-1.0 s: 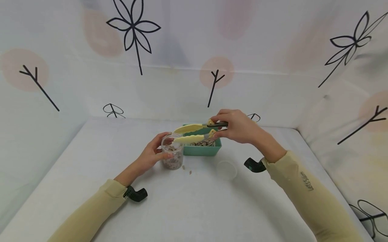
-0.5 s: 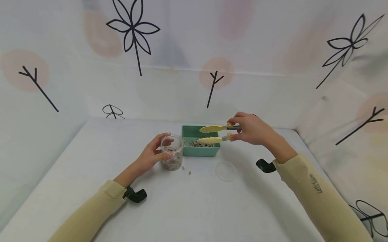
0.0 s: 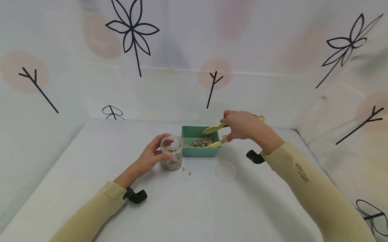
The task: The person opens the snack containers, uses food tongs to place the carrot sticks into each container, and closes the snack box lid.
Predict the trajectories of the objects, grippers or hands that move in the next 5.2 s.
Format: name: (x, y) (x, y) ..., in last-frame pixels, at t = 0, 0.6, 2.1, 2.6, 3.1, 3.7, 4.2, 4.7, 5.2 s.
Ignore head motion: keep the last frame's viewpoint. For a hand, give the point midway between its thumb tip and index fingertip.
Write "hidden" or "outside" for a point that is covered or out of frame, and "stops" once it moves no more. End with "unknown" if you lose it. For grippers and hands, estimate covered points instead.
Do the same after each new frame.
yellow food tongs: (226, 131) (219, 133) (211, 138) (213, 138) (220, 132) (221, 126) (208, 125) (195, 137) (198, 138)
right hand: (229, 134) (227, 136) (217, 140) (220, 138) (228, 133) (229, 127) (217, 126) (204, 137) (207, 138)

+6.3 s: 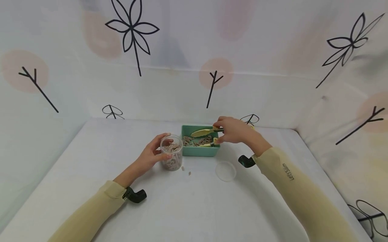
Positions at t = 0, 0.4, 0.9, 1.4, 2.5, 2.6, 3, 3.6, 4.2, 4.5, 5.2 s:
yellow food tongs: (215, 136) (211, 135) (210, 137) (211, 137) (222, 126) (220, 125) (205, 132) (204, 133) (229, 127) (227, 131) (218, 134)
right hand: (220, 135) (215, 134) (216, 137) (218, 138) (231, 125) (229, 124) (213, 130) (212, 133) (235, 126) (233, 131) (223, 136)

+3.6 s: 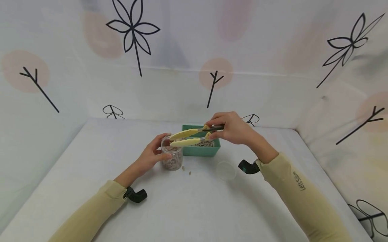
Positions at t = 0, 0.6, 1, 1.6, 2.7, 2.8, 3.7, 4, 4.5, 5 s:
yellow food tongs: (204, 133) (229, 126) (227, 131) (218, 134) (220, 129) (220, 128) (203, 138) (207, 136) (224, 134) (213, 139)
right hand: (212, 133) (235, 126) (233, 131) (224, 136) (228, 130) (229, 129) (212, 138) (215, 136) (230, 134) (221, 138)

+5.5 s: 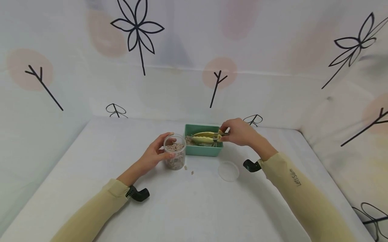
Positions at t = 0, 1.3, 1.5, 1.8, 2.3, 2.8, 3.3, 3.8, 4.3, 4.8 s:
yellow food tongs: (217, 137) (211, 136) (209, 137) (212, 135) (224, 133) (216, 136) (215, 135) (214, 135) (213, 137) (216, 134)
right hand: (226, 136) (220, 136) (217, 138) (220, 136) (230, 133) (220, 136) (219, 135) (218, 135) (218, 137) (222, 134)

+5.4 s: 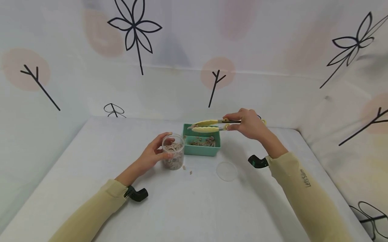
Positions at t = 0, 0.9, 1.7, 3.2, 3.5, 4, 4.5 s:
yellow food tongs: (224, 124) (205, 131) (233, 130) (258, 151) (260, 152) stops
right hand: (231, 124) (212, 133) (242, 130) (271, 150) (277, 150) (261, 152) (236, 165)

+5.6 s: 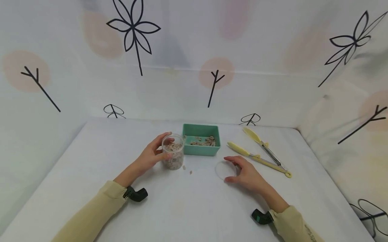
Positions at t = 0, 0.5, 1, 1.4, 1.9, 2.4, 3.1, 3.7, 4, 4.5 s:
clear plastic snack jar: (173, 152) (173, 152) (176, 154) (179, 163) (182, 165) (183, 166) (182, 166) (183, 165) (183, 162) (187, 160)
clear round plastic lid: (226, 171) (226, 161) (213, 157) (198, 163) (193, 163) (193, 164) (192, 165) (193, 164) (195, 160) (199, 157)
left hand: (176, 145) (178, 148) (185, 155) (192, 164) (193, 166) (194, 168) (194, 167) (195, 166) (195, 163) (200, 161)
right hand: (229, 170) (233, 159) (217, 155) (203, 161) (198, 163) (198, 162) (198, 164) (200, 165) (197, 161) (202, 157)

